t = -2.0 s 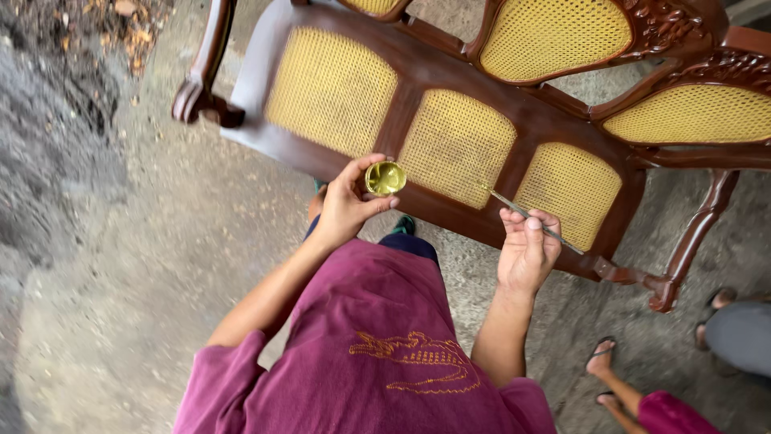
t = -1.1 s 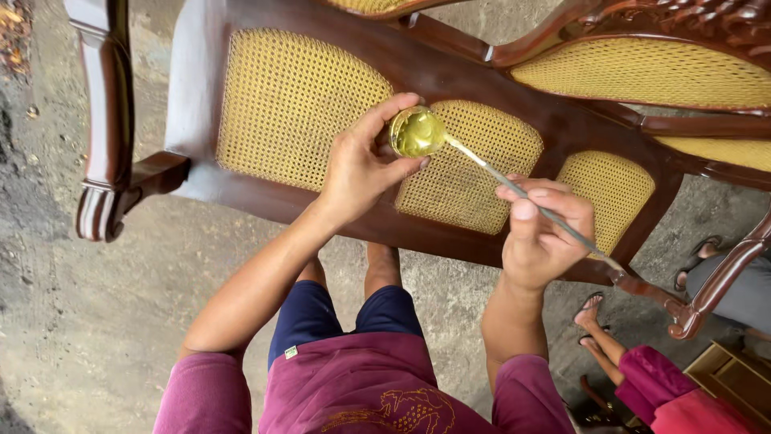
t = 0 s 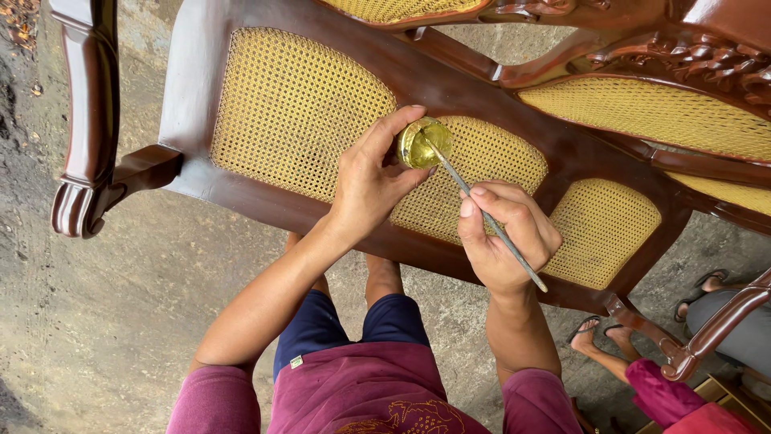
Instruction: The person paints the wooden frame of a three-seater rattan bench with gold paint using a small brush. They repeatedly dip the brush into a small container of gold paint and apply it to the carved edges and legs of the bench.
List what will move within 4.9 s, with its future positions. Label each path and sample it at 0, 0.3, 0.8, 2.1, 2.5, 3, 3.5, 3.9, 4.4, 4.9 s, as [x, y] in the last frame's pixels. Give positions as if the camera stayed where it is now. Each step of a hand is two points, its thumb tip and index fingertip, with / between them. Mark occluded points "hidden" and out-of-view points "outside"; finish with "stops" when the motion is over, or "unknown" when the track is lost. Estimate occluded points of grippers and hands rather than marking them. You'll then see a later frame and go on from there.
small jar of gold paint: [425, 142] [427, 140] [425, 141] [419, 141] [387, 167] [374, 177] stops
thin grey-handled paintbrush: [484, 212] [481, 210] [525, 188] [594, 174] [575, 117] [573, 113] [567, 114] [565, 113] [564, 113] [572, 115]
left hand: [430, 167]/[417, 108] [431, 165]/[419, 105] [431, 171]/[420, 109] [426, 169]/[416, 104] [397, 187]/[382, 133] [385, 198]/[370, 146] stops
right hand: [466, 193]/[479, 192] [463, 195]/[479, 194] [535, 184]/[534, 183] [595, 184]/[610, 174] [564, 127]/[582, 125] [564, 107]/[579, 104] [558, 107]/[572, 107] [557, 102]/[568, 106] [557, 103]/[566, 104] [565, 106]/[583, 107]

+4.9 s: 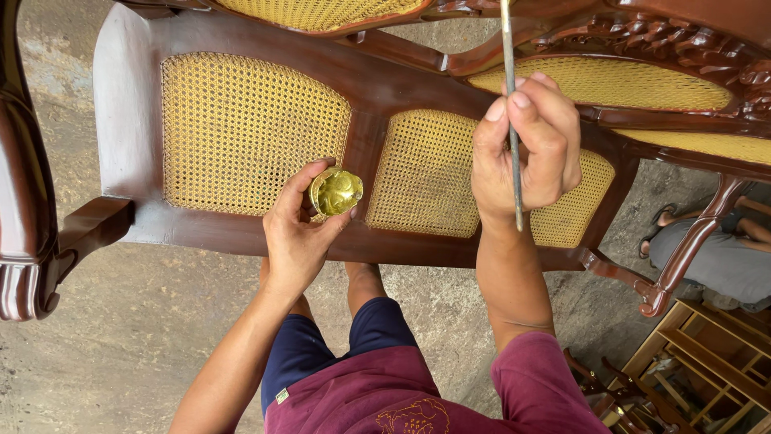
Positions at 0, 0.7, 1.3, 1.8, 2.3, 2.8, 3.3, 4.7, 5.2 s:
thin grey-handled paintbrush: [511, 106] [514, 108] [520, 106] [533, 99] [524, 92] [521, 91] [517, 102] [535, 113] [527, 110]
right hand: [503, 97]/[520, 96] [504, 101]/[520, 98] [511, 110]/[526, 108] [531, 102]/[543, 105] [518, 102]/[530, 99] [518, 102]/[530, 100] [509, 110]/[525, 108] [529, 101]/[541, 103] [522, 100]/[532, 101]

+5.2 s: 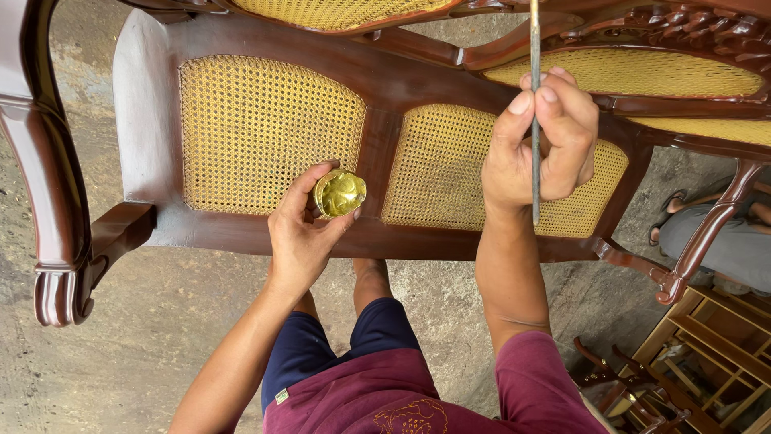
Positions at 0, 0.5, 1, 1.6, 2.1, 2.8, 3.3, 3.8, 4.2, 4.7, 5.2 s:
small jar of gold paint: [340, 193] [340, 192] [339, 192] [324, 197] [315, 198] [312, 199] [313, 203] [308, 200] [307, 201] [304, 204] [295, 216]
thin grey-handled paintbrush: [535, 104] [537, 108] [578, 104] [539, 109] [542, 100] [544, 108] [572, 103] [585, 98] [591, 103] [592, 94] [483, 238]
left hand: [355, 210]/[329, 163] [355, 210]/[327, 163] [355, 209]/[328, 162] [342, 216]/[316, 167] [333, 221]/[309, 166] [330, 223]/[308, 168] [330, 224]/[309, 170] [327, 222]/[303, 169] [325, 223]/[301, 171] [322, 225]/[297, 172] [312, 235]/[290, 186]
right hand: [530, 93]/[540, 95] [529, 102]/[544, 102] [568, 99]/[588, 99] [530, 119]/[544, 110] [537, 100]/[548, 97] [545, 106]/[546, 111] [578, 80]/[572, 91] [592, 72]/[583, 86] [601, 68]/[589, 88] [596, 68]/[588, 79] [488, 239]/[491, 235]

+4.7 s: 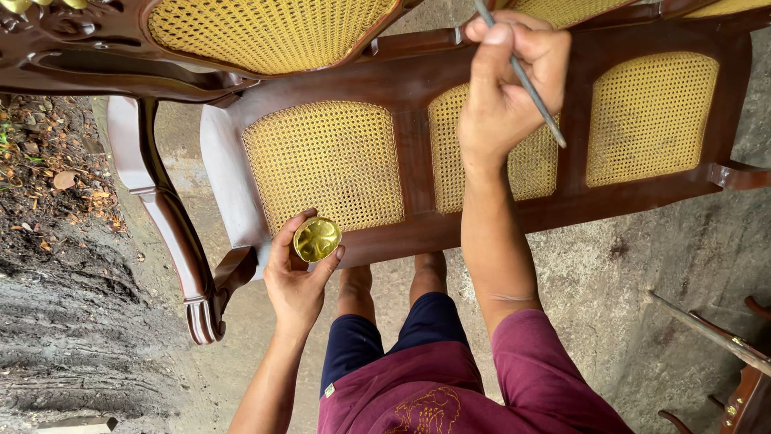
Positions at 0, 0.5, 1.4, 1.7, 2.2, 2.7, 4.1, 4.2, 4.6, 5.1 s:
small jar of gold paint: [317, 239] [316, 250] [312, 310] [297, 344] [291, 389] [285, 420] [292, 424] [291, 425] [287, 425] [287, 411]
thin grey-handled paintbrush: [512, 55] [516, 221] [528, 308] [510, 317] [472, 424] outside outside outside outside outside
left hand: [338, 252]/[302, 215] [335, 262]/[304, 227] [333, 327]/[299, 288] [318, 360]/[283, 322] [314, 406]/[275, 368] [308, 433]/[267, 401] [311, 429]/[268, 414] [309, 428]/[266, 414] [309, 430]/[266, 412] [309, 421]/[268, 389]
right hand: [500, 32]/[503, 43] [521, 221]/[525, 216] [529, 308]/[536, 304] [515, 320]/[521, 313] [469, 428]/[479, 419] outside outside outside outside outside

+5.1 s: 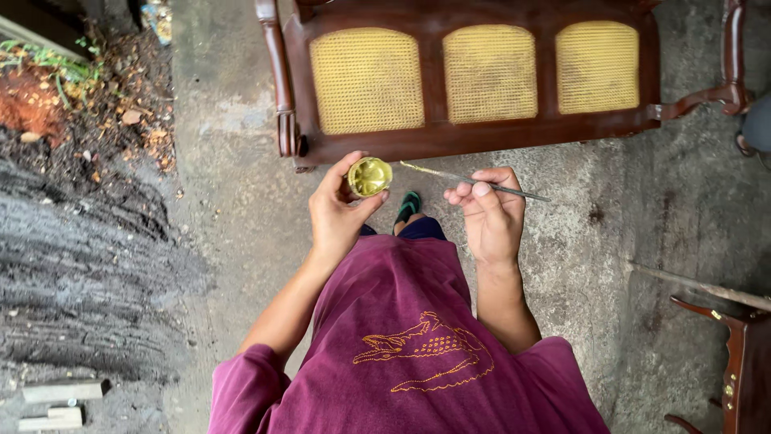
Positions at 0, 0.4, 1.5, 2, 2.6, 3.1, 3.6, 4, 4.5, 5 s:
small jar of gold paint: [370, 177] [411, 126] [438, 5] [496, 9] [566, 13] [464, 40] [446, 58] stops
thin grey-handled paintbrush: [475, 182] [488, 134] outside outside outside outside outside outside outside outside
left hand: [385, 191]/[359, 151] [423, 145]/[400, 99] [443, 25]/outside [343, 150]/[342, 159] [523, 46]/[519, 15] [475, 55]/[461, 21] [457, 74]/[442, 43] [457, 77]/[441, 46] stops
right hand: [480, 185]/[480, 177] [499, 132]/[494, 130] outside unknown

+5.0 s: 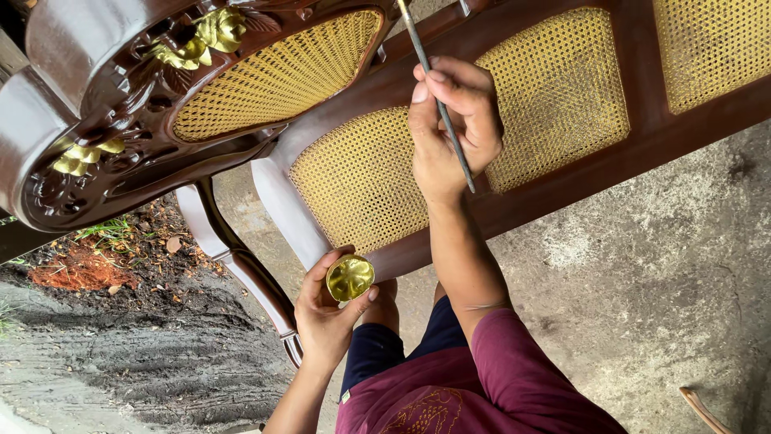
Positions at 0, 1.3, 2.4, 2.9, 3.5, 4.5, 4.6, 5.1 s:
thin grey-handled paintbrush: [435, 92] [447, 87] [464, 82] [469, 79] [467, 69] [439, 88] stops
right hand: [421, 85]/[432, 79] [430, 83]/[443, 76] [452, 75]/[463, 70] [457, 65]/[463, 58] [459, 58]/[463, 51] [423, 78]/[435, 74] [419, 78]/[429, 77] [422, 73]/[432, 71]

